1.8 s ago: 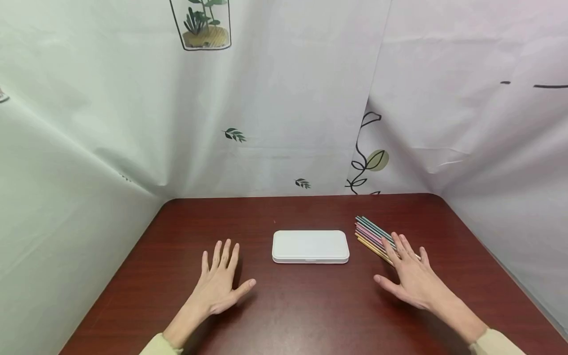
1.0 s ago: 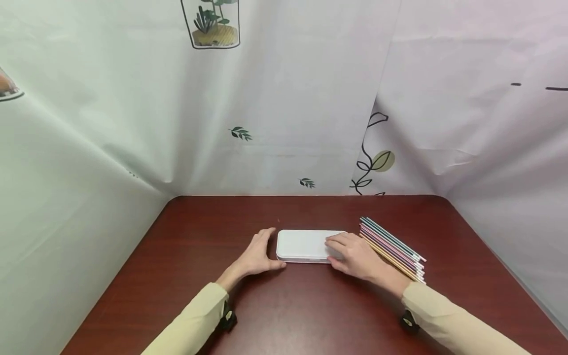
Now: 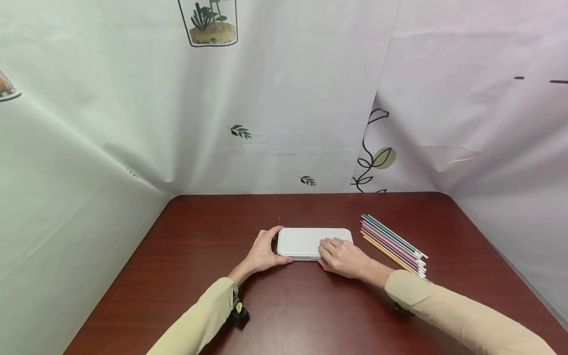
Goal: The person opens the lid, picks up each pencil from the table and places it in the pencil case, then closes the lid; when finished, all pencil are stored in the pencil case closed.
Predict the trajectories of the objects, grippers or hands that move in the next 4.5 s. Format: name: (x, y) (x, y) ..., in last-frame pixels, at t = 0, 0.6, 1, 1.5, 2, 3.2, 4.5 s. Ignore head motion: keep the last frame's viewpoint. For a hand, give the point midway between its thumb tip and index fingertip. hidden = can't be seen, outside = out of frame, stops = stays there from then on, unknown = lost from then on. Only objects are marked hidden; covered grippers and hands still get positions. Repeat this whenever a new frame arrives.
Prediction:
right hand: (316, 255) (320, 250) (336, 237) (344, 218) (346, 208) (346, 204) (411, 278)

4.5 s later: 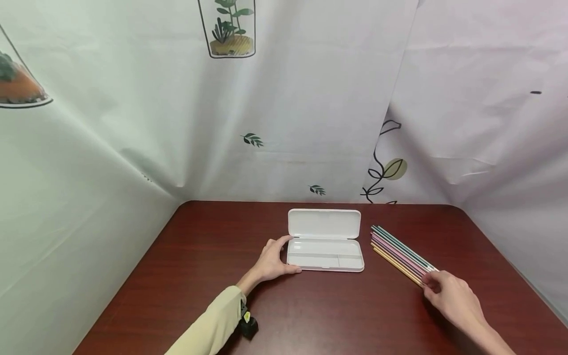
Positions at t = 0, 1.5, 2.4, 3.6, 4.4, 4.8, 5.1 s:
yellow pencil: (400, 269) (401, 269) (349, 254) (321, 253) stops
right hand: (424, 290) (427, 295) (374, 268) (341, 256) (395, 268) (424, 284) (434, 291)

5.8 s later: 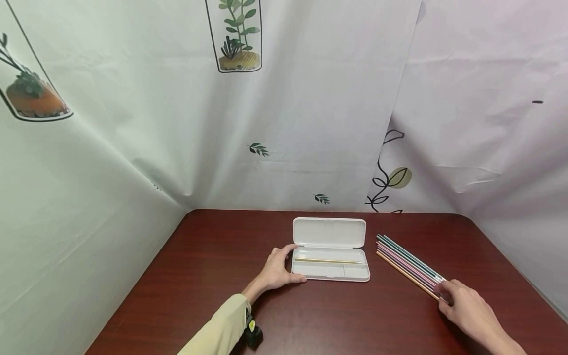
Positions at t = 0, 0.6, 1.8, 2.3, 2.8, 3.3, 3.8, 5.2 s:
yellow pencil: (407, 275) (407, 276) (399, 271) (379, 267) (351, 262) (333, 261) (327, 261) (328, 261)
right hand: (440, 302) (437, 303) (429, 297) (407, 285) (380, 276) (362, 268) (352, 266) (425, 286)

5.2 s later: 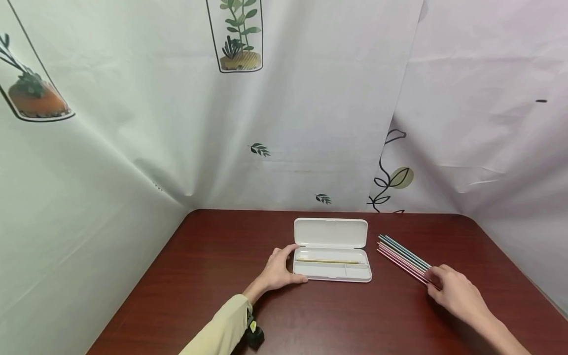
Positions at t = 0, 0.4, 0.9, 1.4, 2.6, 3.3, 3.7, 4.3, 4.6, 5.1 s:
pink pencil: (408, 271) (408, 271) (408, 272) (408, 272) (403, 270) (384, 265) (366, 261) (345, 259) (337, 258) (329, 260)
right hand: (428, 287) (435, 293) (436, 294) (436, 295) (432, 295) (412, 285) (396, 277) (373, 267) (364, 264) (355, 265)

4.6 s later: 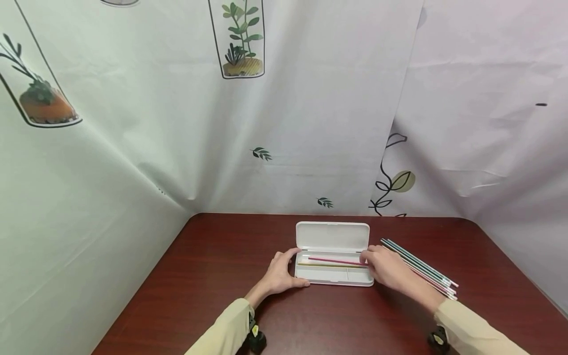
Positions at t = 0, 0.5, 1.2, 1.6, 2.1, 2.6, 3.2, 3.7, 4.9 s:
dark blue pencil: (412, 273) (412, 273) (412, 273) (412, 273) (412, 273) (412, 273) (412, 273) (412, 274) (386, 264)
right hand: (366, 268) (357, 268) (380, 265) (420, 281) (441, 295) (443, 297) (442, 297) (442, 298) (415, 283)

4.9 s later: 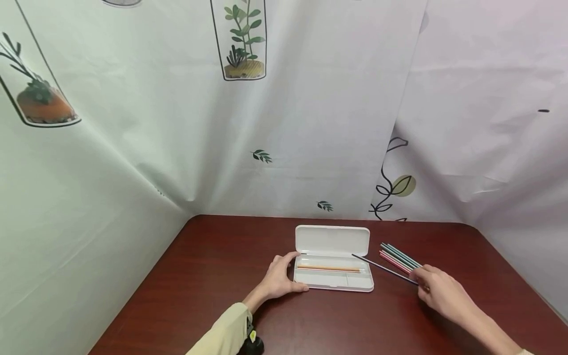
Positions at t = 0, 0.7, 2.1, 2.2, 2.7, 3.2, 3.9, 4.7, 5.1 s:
dark blue pencil: (386, 269) (352, 266) (329, 268) stops
right hand: (415, 288) (381, 278) (356, 271) (356, 271) (377, 271) (430, 291) (445, 298) stops

